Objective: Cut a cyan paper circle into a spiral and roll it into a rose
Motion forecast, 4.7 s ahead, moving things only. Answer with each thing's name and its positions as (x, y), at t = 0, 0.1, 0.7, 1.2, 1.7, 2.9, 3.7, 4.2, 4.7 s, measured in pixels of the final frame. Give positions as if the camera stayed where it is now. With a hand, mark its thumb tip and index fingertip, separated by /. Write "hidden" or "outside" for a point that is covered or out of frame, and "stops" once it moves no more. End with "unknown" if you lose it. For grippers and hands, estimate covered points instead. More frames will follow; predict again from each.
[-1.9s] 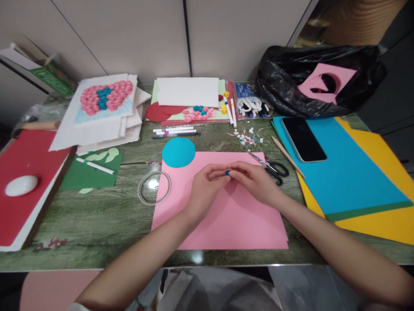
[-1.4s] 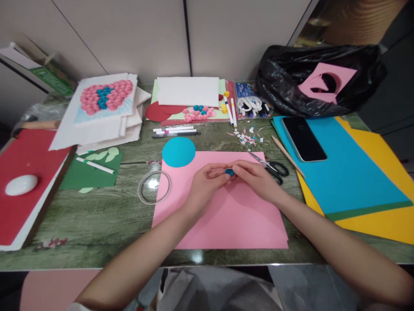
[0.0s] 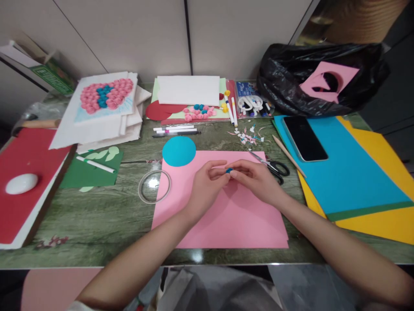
small cyan paper rose: (229, 171) (229, 170) (230, 171) (229, 171) (222, 165) (227, 170) (225, 167) (226, 168) (231, 173)
left hand: (232, 175)/(227, 165) (232, 175)/(227, 167) (231, 178)/(234, 169) (230, 177)/(233, 167) (223, 168)/(222, 160) (232, 174)/(228, 166) (230, 173)/(227, 162) (230, 173)/(228, 163) (234, 182)/(236, 170)
right hand: (230, 173)/(225, 171) (230, 172)/(226, 171) (231, 175)/(228, 172) (231, 174)/(227, 170) (232, 170)/(227, 162) (231, 175)/(227, 168) (231, 181)/(227, 170) stops

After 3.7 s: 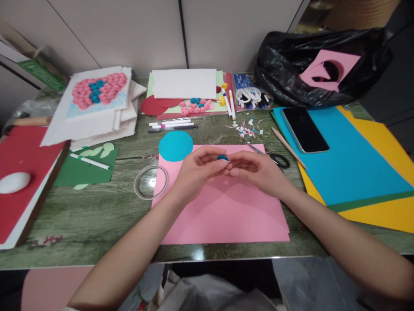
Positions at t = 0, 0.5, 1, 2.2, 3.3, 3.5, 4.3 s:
small cyan paper rose: (223, 158) (224, 160) (229, 166) (230, 165) (236, 162) (234, 164) (231, 167)
left hand: (228, 164)/(224, 154) (228, 164)/(226, 155) (232, 175)/(235, 163) (233, 175)/(232, 159) (234, 173)/(235, 163) (233, 171)/(230, 161) (234, 171)/(229, 158)
right hand: (229, 173)/(225, 162) (230, 171)/(227, 162) (228, 173)/(225, 164) (228, 169)/(225, 164) (229, 167)/(225, 168) stops

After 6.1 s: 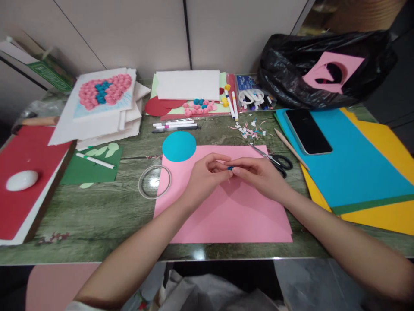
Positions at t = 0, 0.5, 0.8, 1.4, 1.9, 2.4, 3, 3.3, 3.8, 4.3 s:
right hand: (231, 170)/(222, 167) (232, 168)/(223, 165) (236, 160)/(225, 162) (232, 167)/(225, 164) (232, 168)/(225, 165) (233, 166)/(227, 159) (232, 167)/(230, 159) (232, 169)/(225, 163) (232, 169)/(225, 164) (235, 162)/(230, 157)

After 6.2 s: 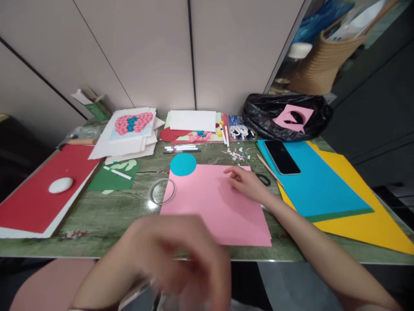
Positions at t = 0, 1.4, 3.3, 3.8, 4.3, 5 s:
cyan paper circle: (183, 164) hidden (218, 167) (217, 168) (223, 161) (225, 95)
black-handled scissors: (260, 178) (249, 173) (237, 164) (237, 165) (243, 160) (290, 92)
right hand: (232, 179)/(227, 175) (251, 176)/(255, 175) (227, 168)/(232, 166) (226, 168)/(232, 167) (232, 165)/(237, 162) (267, 92)/(267, 92)

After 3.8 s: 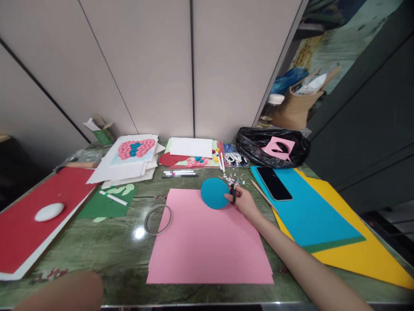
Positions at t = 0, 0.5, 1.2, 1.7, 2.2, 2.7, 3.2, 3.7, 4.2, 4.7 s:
cyan paper circle: (215, 194) (221, 187) (223, 136) (190, 95) (197, 104) (186, 109) (188, 110) (187, 111) (186, 104) (190, 111)
black-handled scissors: (234, 190) (239, 186) (276, 129) (233, 163) (233, 165) (233, 168) (232, 164) (231, 164) stops
right hand: (224, 195)/(229, 193) (229, 191)/(234, 188) (253, 138)/(253, 135) (225, 170)/(226, 180) (222, 168)/(224, 183) (222, 171)/(226, 188) (221, 169)/(228, 193) (221, 168)/(226, 191) (218, 171)/(221, 188) (216, 168)/(221, 185)

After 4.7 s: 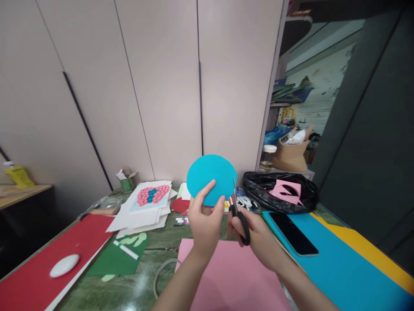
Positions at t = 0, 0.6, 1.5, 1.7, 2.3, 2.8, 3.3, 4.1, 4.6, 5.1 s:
cyan paper circle: (211, 180) (217, 181) (214, 179) (214, 179) (216, 179) (219, 181) (218, 180) (217, 178) (218, 179) (220, 182)
black-handled scissors: (236, 210) (239, 207) (239, 206) (239, 206) (240, 207) (241, 205) stops
left hand: (220, 195)/(212, 183) (224, 198)/(219, 185) (220, 197)/(216, 183) (220, 197)/(216, 183) (218, 198)/(216, 181) (222, 200)/(220, 183) (220, 199)/(220, 185) (217, 197)/(222, 194) (216, 198)/(219, 187) (216, 201)/(223, 190)
right hand: (228, 214)/(233, 230) (230, 210)/(233, 222) (229, 211)/(234, 226) (229, 211)/(234, 226) (230, 212)/(238, 228) (231, 211)/(238, 222) (232, 209)/(238, 224) (231, 211)/(238, 225) (232, 209)/(238, 225) (233, 208)/(240, 222)

